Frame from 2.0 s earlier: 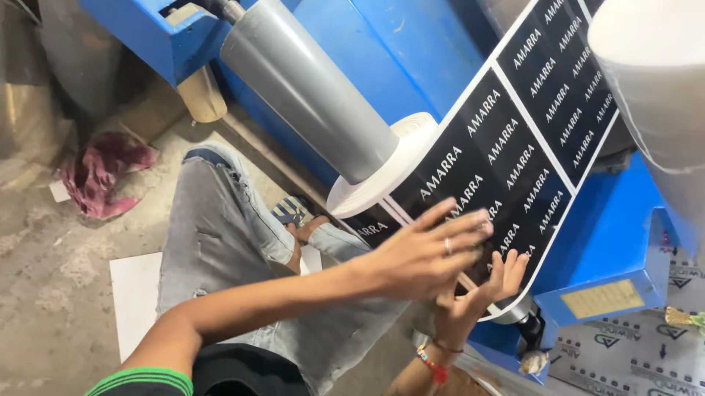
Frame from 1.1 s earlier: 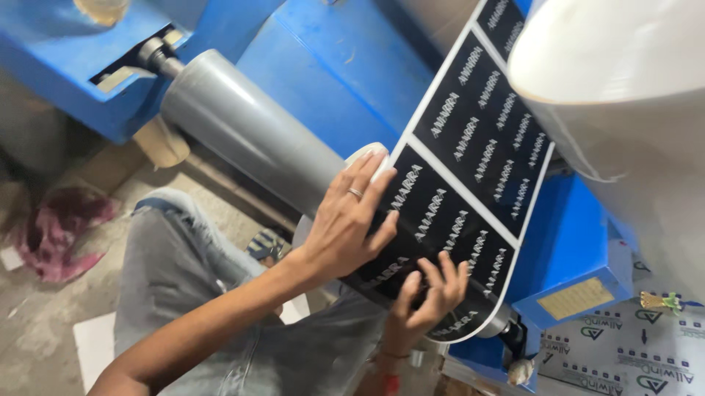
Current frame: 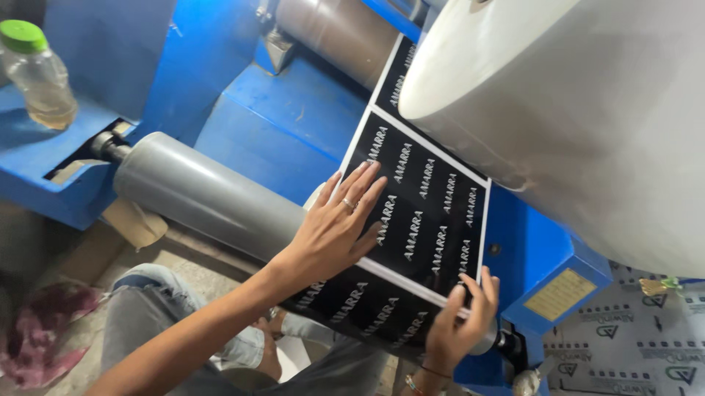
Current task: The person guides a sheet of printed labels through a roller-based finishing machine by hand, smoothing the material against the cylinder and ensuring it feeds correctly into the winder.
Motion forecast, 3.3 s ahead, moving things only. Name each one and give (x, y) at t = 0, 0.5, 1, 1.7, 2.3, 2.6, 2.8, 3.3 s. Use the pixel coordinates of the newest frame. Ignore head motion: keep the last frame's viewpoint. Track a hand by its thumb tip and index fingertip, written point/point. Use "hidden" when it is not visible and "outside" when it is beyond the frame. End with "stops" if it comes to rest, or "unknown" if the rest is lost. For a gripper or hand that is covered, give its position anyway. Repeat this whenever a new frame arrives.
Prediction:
roll of black AMARRA printed label sheet: (402, 236) (413, 223) (407, 231) (406, 236) (411, 237) (408, 240) (394, 225) (414, 258)
left hand: (378, 231)/(375, 184) (368, 254)/(369, 212) (399, 262)/(412, 215) (378, 277)/(387, 238) (371, 250)/(367, 200) (357, 257)/(366, 216) (383, 318)/(401, 280) (383, 293)/(395, 244)
right hand: (460, 291)/(464, 278) (441, 292)/(455, 280) (456, 277)/(458, 265) (430, 289)/(439, 271) (431, 271)/(428, 251) (486, 295)/(486, 281) (422, 305)/(417, 284) (460, 324)/(453, 311)

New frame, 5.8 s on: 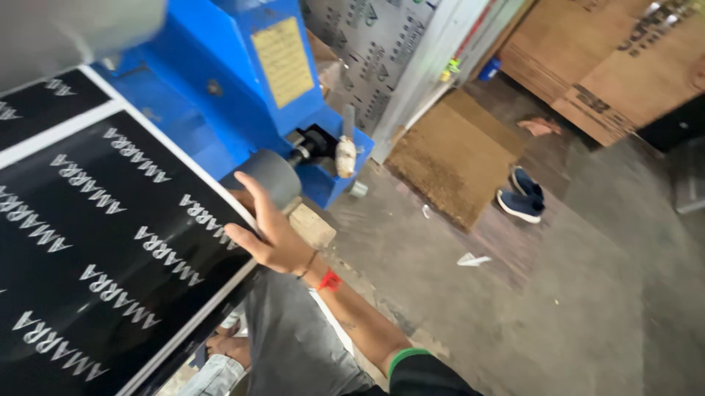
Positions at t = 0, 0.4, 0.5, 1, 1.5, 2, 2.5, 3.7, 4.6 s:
roll of black AMARRA printed label sheet: (105, 242) (32, 300) (48, 297) (50, 306) (60, 301) (55, 305) (56, 292) (90, 271) (22, 284)
right hand: (230, 230)/(241, 172) (145, 199)/(135, 142) (129, 217)/(112, 166) (156, 239)/(141, 214) (128, 225)/(115, 214) (146, 261)/(125, 232) (110, 315)/(66, 282) (221, 271)/(212, 253) (114, 190)/(102, 168)

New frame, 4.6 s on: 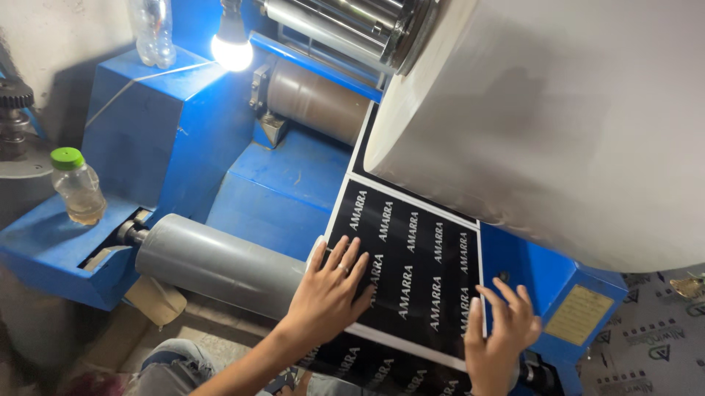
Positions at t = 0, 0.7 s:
left hand: (371, 290)/(361, 252) (358, 342)/(356, 301)
right hand: (472, 306)/(478, 292) (448, 348)/(462, 331)

